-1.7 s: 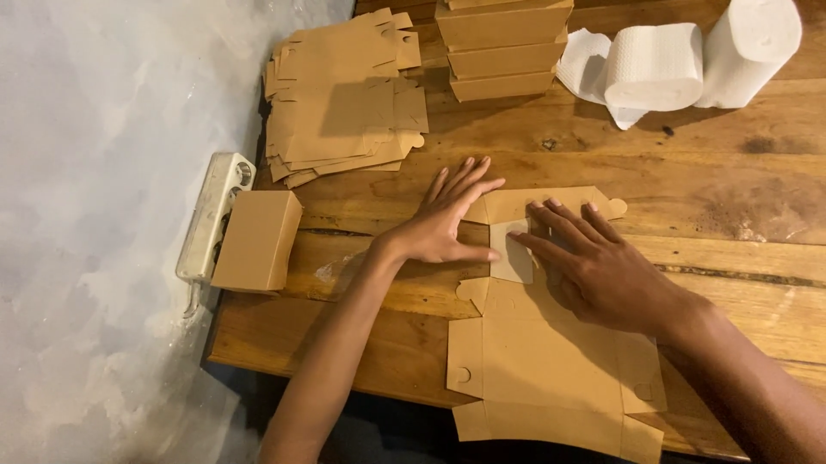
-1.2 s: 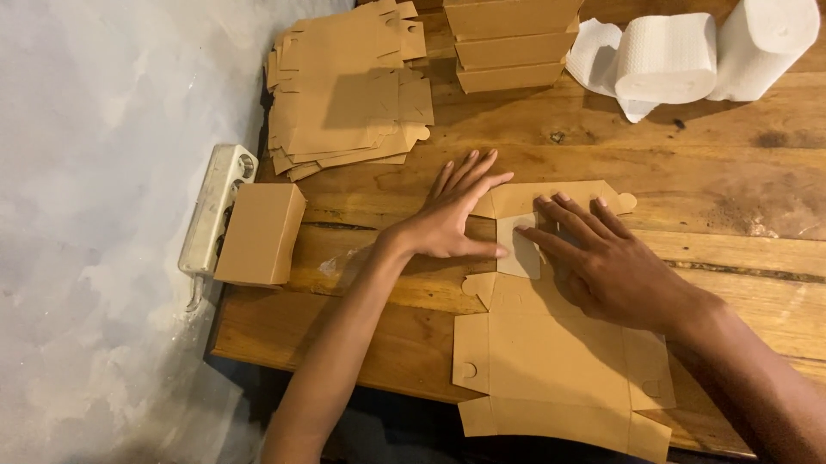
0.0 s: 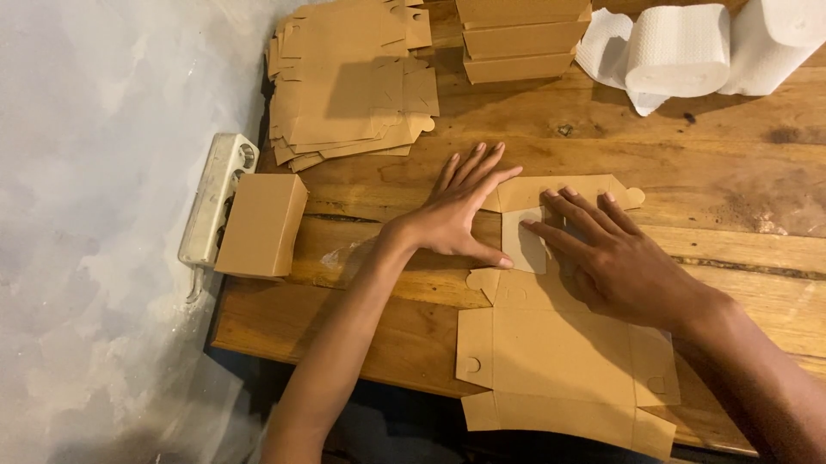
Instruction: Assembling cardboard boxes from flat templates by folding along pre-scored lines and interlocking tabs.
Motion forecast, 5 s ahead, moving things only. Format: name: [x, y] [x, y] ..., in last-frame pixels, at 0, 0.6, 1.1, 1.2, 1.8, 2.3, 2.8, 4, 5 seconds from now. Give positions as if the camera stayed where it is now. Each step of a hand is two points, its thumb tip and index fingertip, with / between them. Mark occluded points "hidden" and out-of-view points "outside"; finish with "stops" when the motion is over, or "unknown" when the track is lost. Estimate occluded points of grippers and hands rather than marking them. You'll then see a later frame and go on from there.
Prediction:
left hand: [511, 269]/[521, 166] [506, 212]/[520, 167] [510, 264]/[521, 165] [511, 267]/[520, 166] [506, 217]/[520, 168] [512, 259]/[520, 166] [512, 241]/[521, 167] [510, 263]/[520, 166] [511, 276]/[521, 169]
right hand: [562, 265]/[525, 221] [561, 263]/[525, 222] [562, 265]/[527, 222] [562, 264]/[525, 221] [561, 266]/[526, 222] [561, 268]/[525, 222] [560, 264]/[526, 222] [562, 262]/[528, 221] [576, 259]/[545, 222]

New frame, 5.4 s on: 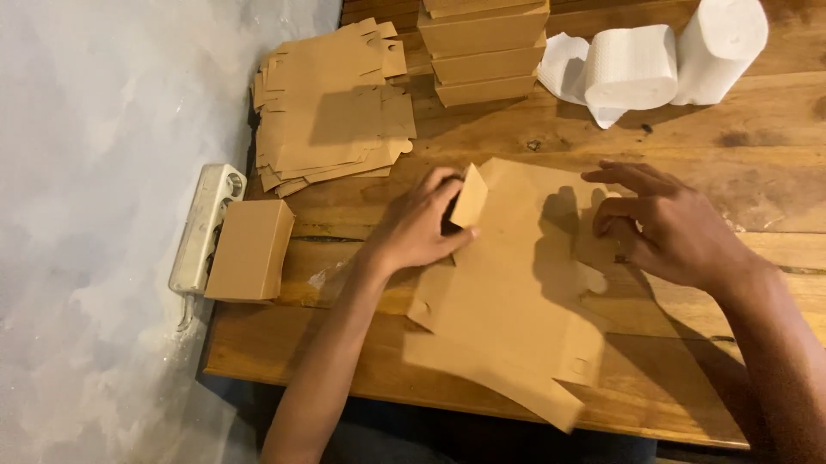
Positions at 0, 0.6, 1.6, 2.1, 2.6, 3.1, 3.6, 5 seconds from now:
flat brown cardboard box template: [514, 281] [368, 131] [517, 245] [503, 259] [490, 266] stops
left hand: [477, 235]/[460, 193] [315, 129]/[312, 132] [533, 258]/[526, 194] [552, 289]/[538, 194] [532, 304]/[538, 210] [546, 270]/[534, 222] [549, 273]/[534, 203] [541, 320]/[539, 203]
right hand: [611, 218]/[607, 235] [588, 237]/[559, 240] [637, 177]/[611, 199] [553, 272]/[554, 217] [560, 301]/[578, 170] [557, 210]/[598, 150] [556, 274]/[609, 157] [560, 258]/[595, 159]

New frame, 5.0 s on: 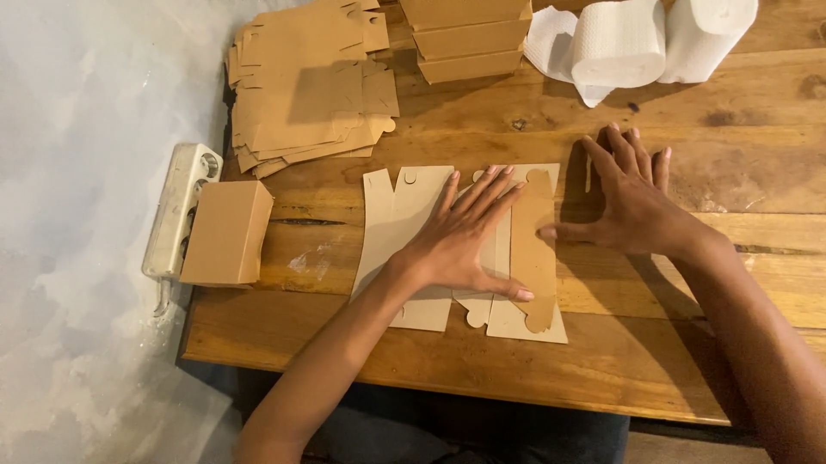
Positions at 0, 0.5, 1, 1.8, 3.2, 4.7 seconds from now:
right hand: [543, 238]/[580, 137] [538, 298]/[552, 158] [541, 232]/[564, 138] [538, 282]/[556, 152] [543, 278]/[556, 151] [550, 278]/[523, 178]

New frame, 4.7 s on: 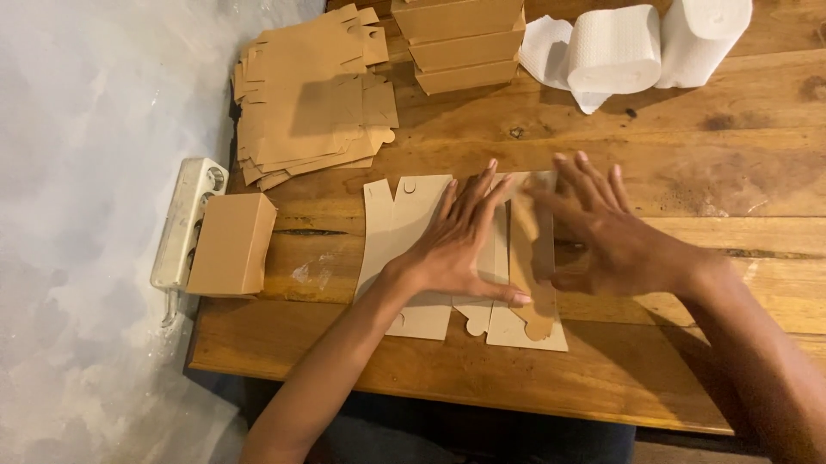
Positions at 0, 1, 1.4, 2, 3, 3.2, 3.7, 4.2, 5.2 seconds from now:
flat brown cardboard box template: [471, 258] [459, 174] [471, 281] [469, 277] [464, 278] stops
left hand: [523, 305]/[511, 177] [282, 137]/[379, 123] [304, 119]/[361, 98] [520, 291]/[509, 180] [508, 326]/[518, 201] [508, 326]/[518, 201] [518, 311]/[520, 197] [515, 318]/[525, 200] [514, 317]/[522, 200]
right hand: [550, 285]/[520, 185] [611, 164]/[622, 156] [593, 258]/[603, 272] [539, 275]/[527, 251] [539, 281]/[538, 169] [538, 239]/[556, 157] [532, 269]/[551, 158] [530, 325]/[528, 177] [533, 299]/[543, 162]

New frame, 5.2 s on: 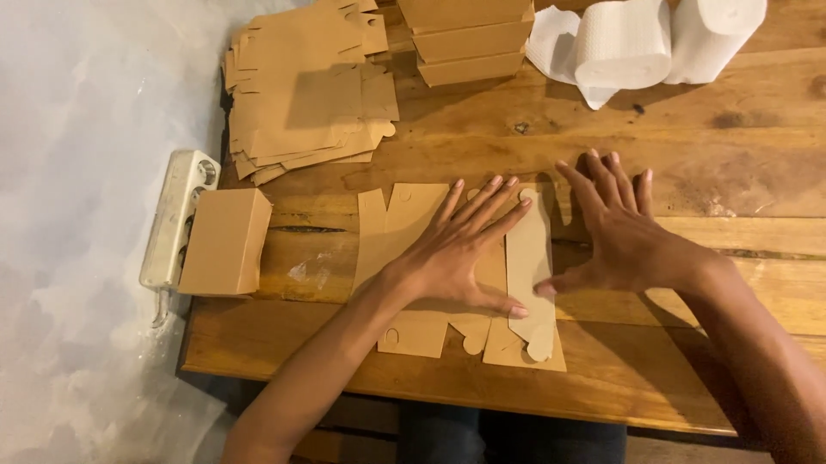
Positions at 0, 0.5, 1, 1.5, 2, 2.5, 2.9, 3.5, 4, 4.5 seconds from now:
right hand: [540, 299]/[552, 159] [545, 294]/[546, 166] [546, 226]/[572, 144] [538, 297]/[552, 162] [539, 323]/[533, 179] [546, 236]/[570, 147] [545, 228]/[569, 151] [537, 323]/[536, 174] [544, 293]/[544, 166] [552, 223]/[568, 154]

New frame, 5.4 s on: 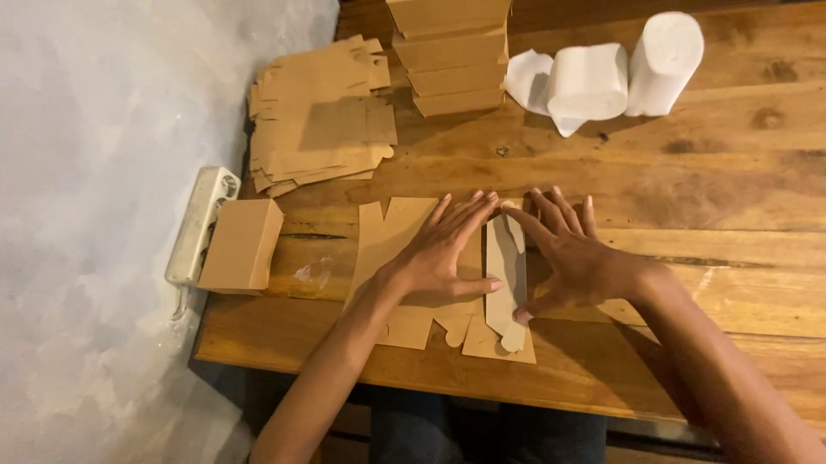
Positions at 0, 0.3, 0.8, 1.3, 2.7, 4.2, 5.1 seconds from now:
flat brown cardboard box template: [449, 277] [445, 277] [439, 276] [446, 258] [484, 222] [466, 229] [468, 229]
left hand: [503, 286]/[501, 198] [499, 295]/[499, 204] [438, 222]/[430, 176] [381, 184]/[405, 175] [427, 209]/[423, 181] [498, 306]/[499, 222] [502, 310]/[499, 215]
right hand: [513, 326]/[500, 205] [514, 273]/[526, 170] [522, 269]/[493, 234] [546, 220]/[556, 209] [582, 265]/[606, 267] [525, 293]/[516, 253] [516, 331]/[511, 246]

